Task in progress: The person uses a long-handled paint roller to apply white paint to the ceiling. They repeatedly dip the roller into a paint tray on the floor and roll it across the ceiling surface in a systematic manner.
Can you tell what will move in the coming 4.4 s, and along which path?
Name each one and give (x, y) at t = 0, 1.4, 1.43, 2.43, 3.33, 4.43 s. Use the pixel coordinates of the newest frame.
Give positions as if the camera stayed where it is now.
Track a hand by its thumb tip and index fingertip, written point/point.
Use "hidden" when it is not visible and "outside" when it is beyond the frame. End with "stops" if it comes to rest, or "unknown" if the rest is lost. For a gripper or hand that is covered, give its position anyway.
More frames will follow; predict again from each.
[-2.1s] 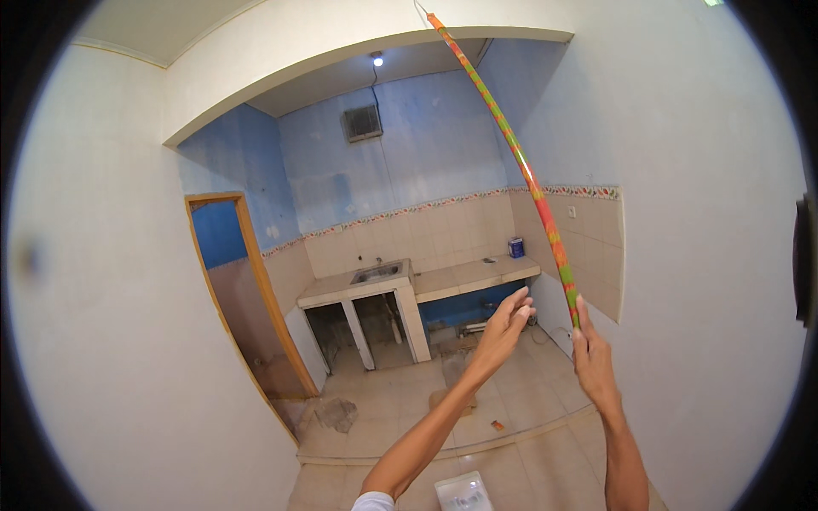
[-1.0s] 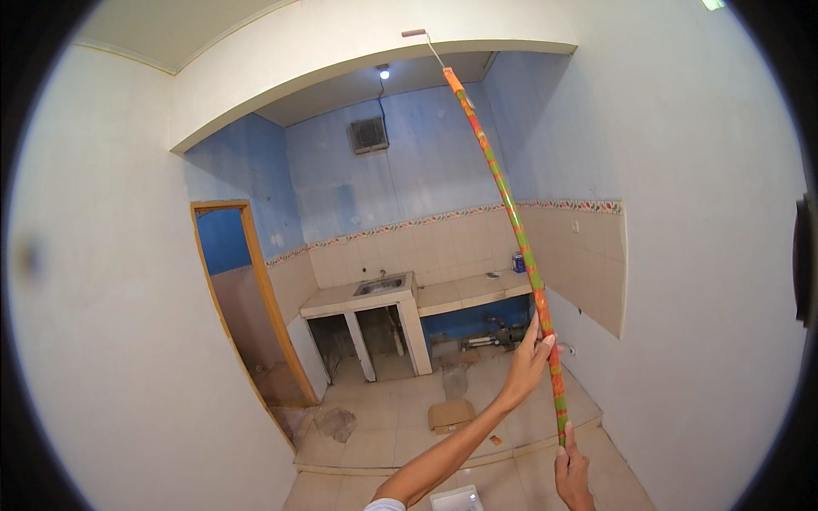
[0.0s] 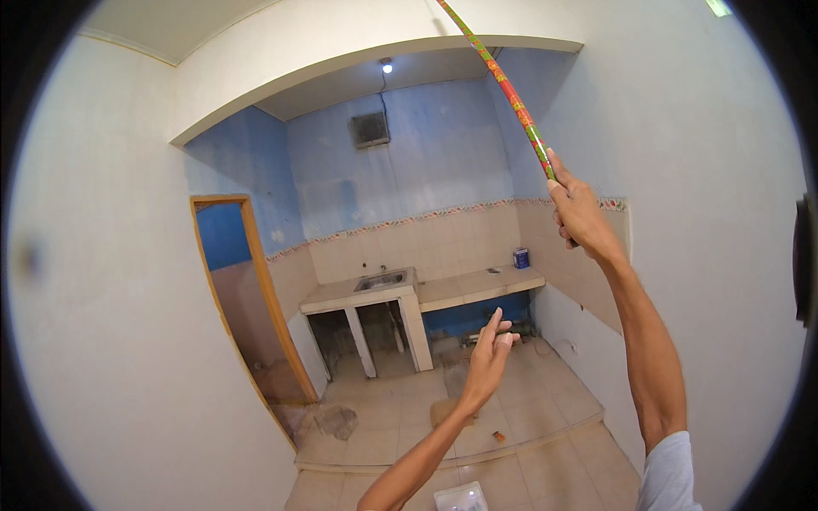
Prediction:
paint roller with orange and green pole: (505, 87) (538, 347) (538, 358) outside outside outside
left hand: (508, 340)/(498, 312) (540, 369)/(546, 362) (541, 382)/(547, 378) outside outside outside
right hand: (554, 186)/(552, 157) outside outside unknown

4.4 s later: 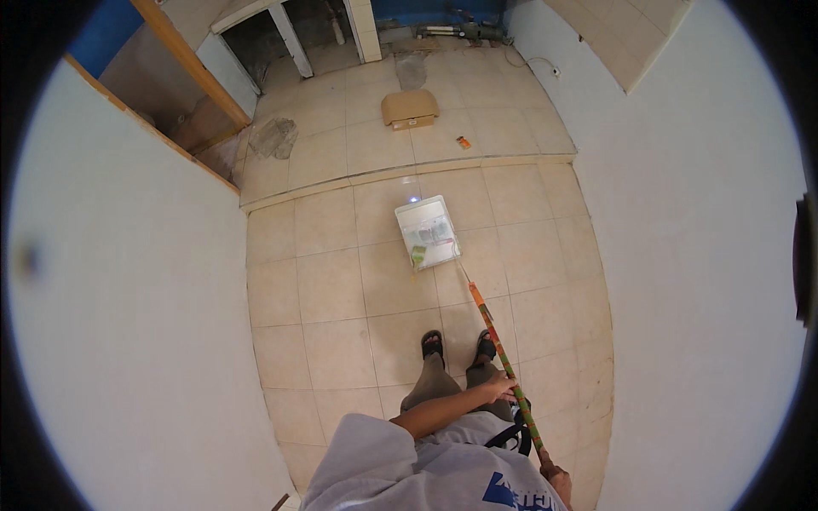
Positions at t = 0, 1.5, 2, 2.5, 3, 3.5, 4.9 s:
paint roller with orange and green pole: (504, 360) (675, 11) hidden hidden hidden hidden hidden
right hand: (540, 471)/(545, 451) (561, 355)/(558, 354) (624, 267)/(642, 226) (627, 283)/(653, 237) (648, 248)/(696, 214) unknown

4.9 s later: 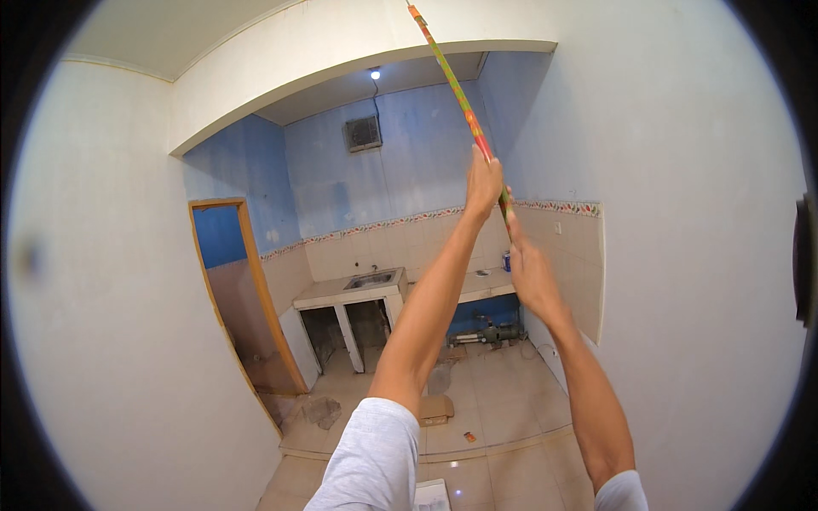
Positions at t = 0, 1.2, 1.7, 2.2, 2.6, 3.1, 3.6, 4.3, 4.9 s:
paint roller with orange and green pole: (473, 124) (488, 200) (445, 110) (425, 101) (437, 92) (435, 95) (433, 83) (468, 195) (472, 242)
left hand: (495, 160)/(493, 158) (512, 242)/(512, 237) (465, 141)/(465, 144) (451, 119)/(449, 120) (463, 131)/(458, 126) (471, 159)/(446, 143) (460, 130)/(439, 115) (483, 220)/(459, 204) (491, 297)/(468, 276)
right hand: (518, 248)/(517, 213) (534, 384)/(538, 344) (482, 234)/(484, 191) (467, 211)/(467, 170) (486, 233)/(490, 204) (481, 241)/(488, 211) (475, 204)/(478, 178) (508, 404)/(505, 396) (509, 463)/(504, 476)

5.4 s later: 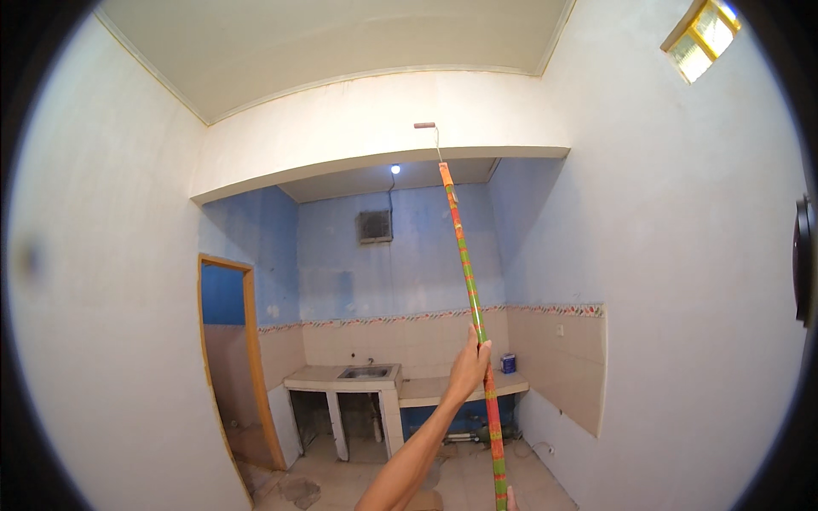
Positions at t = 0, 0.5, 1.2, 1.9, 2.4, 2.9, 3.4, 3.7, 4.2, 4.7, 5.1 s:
paint roller with orange and green pole: (476, 309) (481, 344) (482, 342) (480, 335) (485, 334) (490, 331) (491, 343) (484, 336) (485, 295) (471, 210) (471, 249)
left hand: (488, 346)/(469, 326) (496, 406)/(478, 382) (494, 390)/(477, 368) (492, 387)/(476, 365) (498, 383)/(482, 359) (506, 379)/(489, 357) (506, 403)/(489, 380) (502, 397)/(486, 375) (477, 389)/(469, 372) (445, 403)/(445, 388) (463, 409)/(464, 396)
right hand: outside outside outside outside outside outside outside outside (515, 477)/(513, 465) (498, 317)/(493, 324) (500, 404)/(491, 401)

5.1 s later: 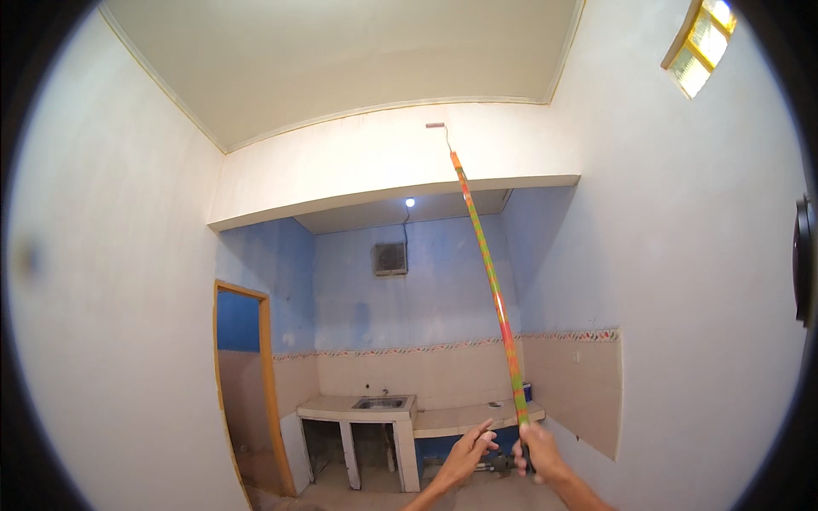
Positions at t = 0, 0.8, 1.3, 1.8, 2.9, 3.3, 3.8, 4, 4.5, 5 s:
paint roller with orange and green pole: (493, 284) (519, 419) outside outside hidden hidden hidden hidden hidden hidden
left hand: (487, 434)/(488, 422) (527, 460)/(531, 456) outside unknown
right hand: (523, 428)/(514, 425) outside outside unknown

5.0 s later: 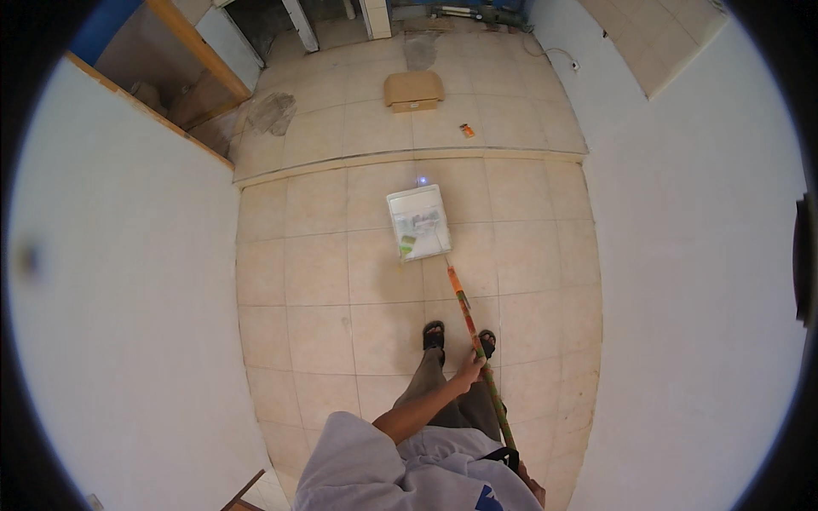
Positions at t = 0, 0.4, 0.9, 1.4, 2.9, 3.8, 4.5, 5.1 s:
paint roller with orange and green pole: (479, 350) (483, 350) (480, 350) (500, 370) hidden hidden hidden hidden
left hand: (484, 359)/(486, 355) (488, 358)/(488, 356) (486, 355)/(488, 355) (510, 378)/(509, 381) unknown
right hand: (526, 472)/(532, 459) (527, 472)/(532, 460) (527, 470)/(534, 458) (542, 452)/(547, 441) (704, 311)/(702, 284) unknown

